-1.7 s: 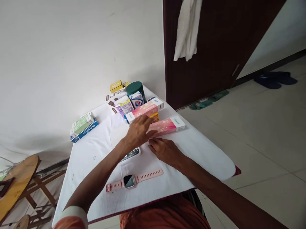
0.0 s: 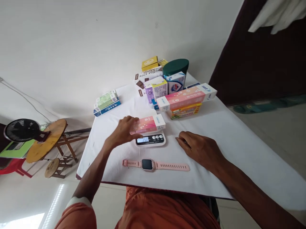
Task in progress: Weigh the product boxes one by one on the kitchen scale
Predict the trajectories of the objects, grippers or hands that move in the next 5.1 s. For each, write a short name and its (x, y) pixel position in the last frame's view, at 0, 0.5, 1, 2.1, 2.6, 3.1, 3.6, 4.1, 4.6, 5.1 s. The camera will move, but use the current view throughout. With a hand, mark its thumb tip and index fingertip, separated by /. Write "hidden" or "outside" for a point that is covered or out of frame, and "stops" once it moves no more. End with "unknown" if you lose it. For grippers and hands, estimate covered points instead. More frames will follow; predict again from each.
pink and white toothpaste box: (146, 125) (105, 94) stops
pink and white toothpaste box: (185, 98) (185, 98) (185, 98) (186, 90) (145, 121) (144, 121) (115, 112) (108, 110) stops
orange box: (185, 111) (185, 111) (185, 111) (185, 111) (185, 111) (185, 111) (185, 111) (185, 111) (186, 103) (188, 108)
left hand: (140, 133)/(138, 119) (104, 101)/(101, 94) (106, 97)/(102, 92) (175, 101)/(170, 90) (140, 125)/(140, 117) (143, 127)/(140, 111) (113, 117)/(112, 110) (111, 112)/(109, 105) (189, 109)/(179, 100) (187, 117)/(182, 100)

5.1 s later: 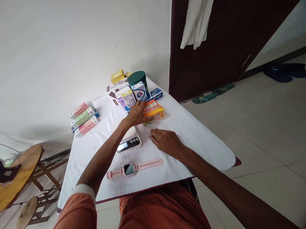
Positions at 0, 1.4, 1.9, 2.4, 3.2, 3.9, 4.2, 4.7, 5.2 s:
orange box: (152, 111) (117, 127) (119, 128) (81, 125) (85, 124) (81, 122) stops
small yellow and white box: (128, 99) (128, 99) (128, 99) (128, 99) (128, 99) (128, 99) (130, 98) (112, 121) (116, 126)
left hand: (154, 118)/(147, 105) (122, 134)/(115, 117) (122, 136)/(114, 121) (86, 125)/(75, 124) (87, 127)/(82, 118) (131, 103)/(125, 92) (133, 101)/(129, 95) (115, 120)/(110, 119) (111, 126)/(104, 116)

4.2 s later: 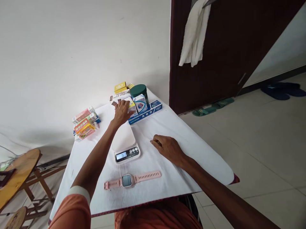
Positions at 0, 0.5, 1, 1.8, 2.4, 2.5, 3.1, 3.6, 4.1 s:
small yellow and white box: (131, 108) (114, 129) (117, 134) (92, 136) (92, 131) stops
white and blue soap box: (140, 104) (140, 104) (140, 104) (140, 104) (140, 104) (140, 104) (140, 104) (142, 101) (116, 132)
left hand: (134, 111)/(131, 105) (116, 129)/(112, 127) (112, 134)/(107, 123) (94, 137)/(89, 134) (94, 134)/(87, 130) (94, 134)/(85, 130) (140, 106)/(135, 97) (141, 102)/(141, 95) (116, 131)/(115, 124)

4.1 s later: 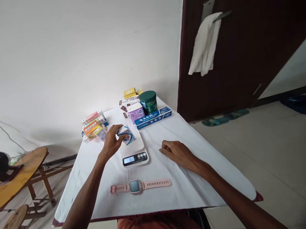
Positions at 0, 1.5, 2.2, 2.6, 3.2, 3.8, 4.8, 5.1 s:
white and blue soap box: (126, 135) (90, 140) stops
long blue toothpaste box: (153, 118) (153, 118) (153, 118) (153, 118) (165, 116) (129, 134) (123, 139) (93, 123)
left hand: (126, 134)/(124, 127) (92, 142)/(89, 141) (114, 126)/(105, 116) (146, 115)/(142, 109) (166, 121)/(161, 114) (125, 143)/(123, 134) (118, 146)/(117, 136) (92, 130)/(90, 122)
right hand: (161, 148)/(166, 152) (148, 138)/(151, 140) (150, 137)/(150, 140) (149, 137)/(149, 139) (150, 138)/(149, 138) (155, 134)/(155, 136) (158, 135)/(159, 137) (158, 135)/(159, 137)

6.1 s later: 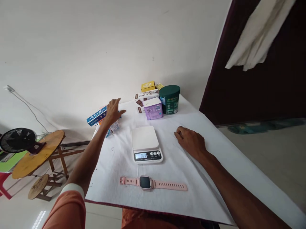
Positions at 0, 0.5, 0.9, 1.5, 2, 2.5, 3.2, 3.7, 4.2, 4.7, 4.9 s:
purple and white pack: (153, 109) (155, 108) (151, 105) (140, 130) (137, 130) (105, 138) (105, 135) (109, 134) stops
dark green tub: (169, 99) (169, 99) (169, 99) (169, 99) (169, 99) (169, 99) (169, 99) (169, 99) (174, 98) (155, 110) (143, 124)
left hand: (124, 111)/(122, 100) (156, 113)/(154, 101) (149, 112)/(145, 99) (141, 133)/(136, 116) (136, 132)/(129, 115) (105, 141)/(97, 133) (106, 139)/(93, 127) (165, 109)/(152, 89) (181, 95)/(165, 83) (158, 108)/(145, 90) (147, 123)/(134, 106)
right hand: (177, 133)/(178, 136) (177, 132)/(176, 134) (177, 132)/(176, 134) (177, 133)/(176, 135) (176, 133)/(175, 136) (174, 134)/(176, 137) (176, 133)/(176, 136) (176, 132)/(175, 134) stops

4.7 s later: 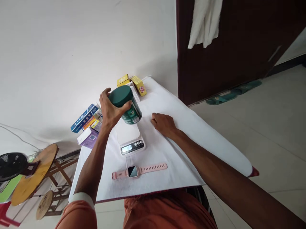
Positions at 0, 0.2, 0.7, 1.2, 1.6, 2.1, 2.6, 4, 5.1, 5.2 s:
dark green tub: (126, 105) (119, 121) (117, 122) (114, 121) (101, 110) (103, 116) (99, 112) stops
white Super Meal box: (133, 91) (133, 91) (133, 91) (133, 91) (133, 91) (133, 91) (126, 95) (127, 95) (111, 129) (110, 129)
left hand: (128, 103)/(112, 89) (122, 119)/(106, 106) (112, 119)/(91, 105) (118, 119)/(106, 103) (104, 107)/(92, 100) (106, 114)/(96, 108) (125, 99)/(119, 88) (134, 100)/(124, 89) (113, 125)/(109, 116) (114, 126)/(110, 117)

